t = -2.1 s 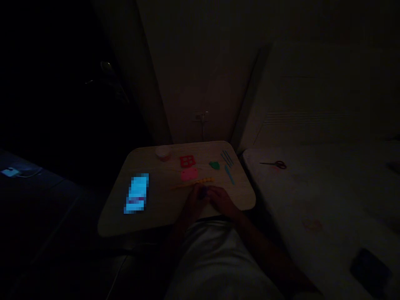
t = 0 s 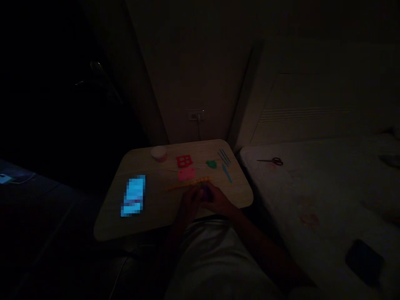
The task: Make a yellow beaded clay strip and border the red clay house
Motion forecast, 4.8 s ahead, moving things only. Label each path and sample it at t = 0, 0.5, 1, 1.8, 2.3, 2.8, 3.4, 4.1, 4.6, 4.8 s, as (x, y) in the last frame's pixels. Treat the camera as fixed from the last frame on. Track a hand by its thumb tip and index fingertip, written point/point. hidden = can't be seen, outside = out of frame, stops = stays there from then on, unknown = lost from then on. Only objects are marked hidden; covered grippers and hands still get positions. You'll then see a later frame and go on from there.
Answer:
left hand: (203, 190)/(202, 194) (199, 188)/(198, 192) (211, 201)/(206, 189) (204, 193)/(202, 193) (202, 191)/(200, 197) (198, 189)/(198, 190) (204, 193)/(204, 193) (194, 186)/(199, 195) (207, 197)/(205, 189) (204, 194)/(205, 192)
right hand: (197, 206)/(199, 189) (200, 194)/(200, 197) unknown

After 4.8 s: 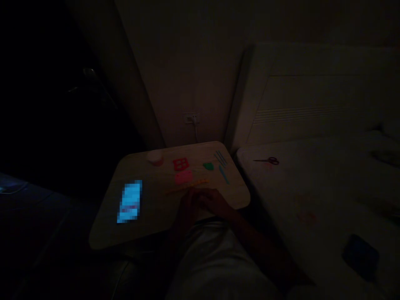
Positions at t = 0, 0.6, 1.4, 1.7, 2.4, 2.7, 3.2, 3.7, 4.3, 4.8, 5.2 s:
left hand: (202, 197)/(203, 195) (210, 205)/(208, 192) (200, 198)/(198, 199) (199, 196)/(199, 192) (204, 201)/(202, 189) (201, 197)/(202, 195) (198, 193)/(198, 195) (202, 197)/(201, 191) (202, 199)/(203, 196) (200, 195)/(196, 183) (198, 193)/(200, 191)
right hand: (198, 197)/(196, 201) (204, 190)/(202, 201) (199, 193)/(200, 202) (200, 192)/(198, 200) (203, 193)/(203, 204) (203, 191)/(202, 206) (196, 198)/(196, 200) (203, 191)/(202, 202) (195, 202)/(199, 202) (202, 190)/(204, 201) (203, 190)/(203, 200)

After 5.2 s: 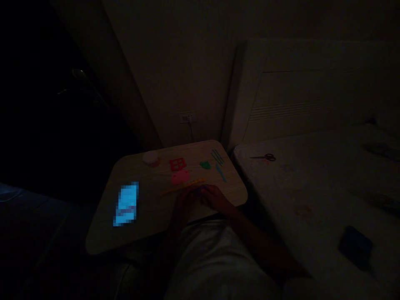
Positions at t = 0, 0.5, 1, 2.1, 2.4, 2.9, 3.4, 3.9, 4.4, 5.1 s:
left hand: (195, 193)/(197, 190) (198, 196)/(195, 191) (198, 196)/(198, 190) (195, 194)/(197, 188) (195, 193)/(197, 188) (201, 196)/(202, 189) (199, 197)/(200, 194) (202, 199)/(200, 187) (197, 193)/(198, 193) (201, 196)/(203, 204)
right hand: (200, 189)/(200, 199) (199, 192)/(193, 193) (197, 201)/(191, 192) (198, 190)/(199, 201) (200, 194)/(194, 190) (196, 206)/(193, 189) (193, 199)/(193, 193) (199, 194)/(200, 194) (199, 194)/(198, 190) (200, 190)/(201, 196)

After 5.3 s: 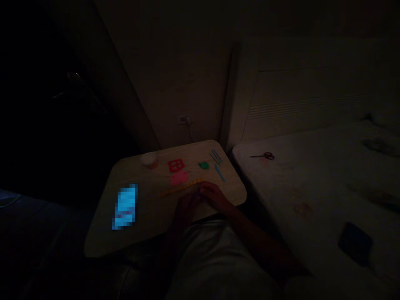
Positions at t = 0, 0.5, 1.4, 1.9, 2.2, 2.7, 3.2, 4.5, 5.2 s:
left hand: (199, 196)/(202, 197) (195, 194)/(197, 195) (191, 192)/(194, 201) (192, 193)/(191, 194) (195, 194)/(194, 197) (193, 193)/(195, 197) (188, 191)/(189, 194) (193, 193)/(193, 196) (194, 193)/(193, 193)
right hand: (199, 190)/(201, 193) (198, 194)/(203, 193) (198, 193)/(201, 194) (198, 194)/(198, 194) (200, 196)/(197, 195) (194, 200)/(193, 192) (195, 196)/(197, 200) (192, 203)/(194, 199) (192, 199)/(200, 207)

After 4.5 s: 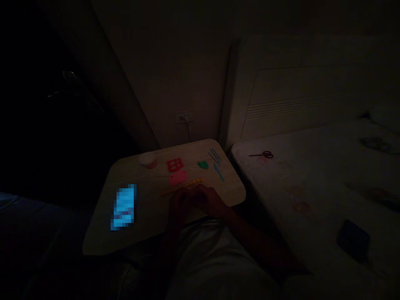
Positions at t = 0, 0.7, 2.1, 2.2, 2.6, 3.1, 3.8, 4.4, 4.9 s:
purple clay lump: (197, 197) (194, 195) (198, 190) (200, 189) (199, 191) (200, 193) (197, 195) (203, 187) (198, 190)
left hand: (192, 192)/(192, 196) (193, 193)/(192, 193) (199, 197)/(199, 192) (200, 197)/(199, 191) (201, 198)/(202, 195) (201, 199)/(202, 202) (191, 194)/(194, 198) (198, 195)/(196, 198) (196, 195)/(192, 196)
right hand: (191, 203)/(193, 198) (191, 199)/(199, 207) (196, 194)/(196, 188) (196, 194)/(197, 190) (196, 193)/(199, 194) (195, 193)/(203, 199) (200, 185)/(200, 185) (198, 190)/(198, 185) (197, 189)/(195, 183)

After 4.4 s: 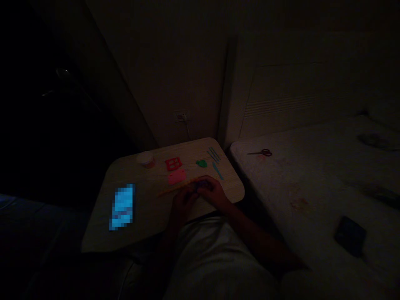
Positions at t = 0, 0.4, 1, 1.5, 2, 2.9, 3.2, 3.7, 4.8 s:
purple clay lump: (202, 185) (197, 188) (194, 191) (196, 193) (195, 189) (188, 192) (185, 193) stops
left hand: (196, 194)/(195, 197) (194, 194)/(191, 195) (192, 191)/(195, 192) (191, 190)/(192, 192) (187, 189)/(187, 191) (194, 192)/(191, 190) (189, 192)/(187, 191) stops
right hand: (197, 189)/(197, 184) (196, 188)/(194, 182) (192, 196)/(195, 184) (191, 196)/(192, 194) (202, 180)/(202, 183) (194, 189)/(196, 189) (205, 177)/(205, 178) (197, 185)/(202, 192) (199, 184)/(196, 177)

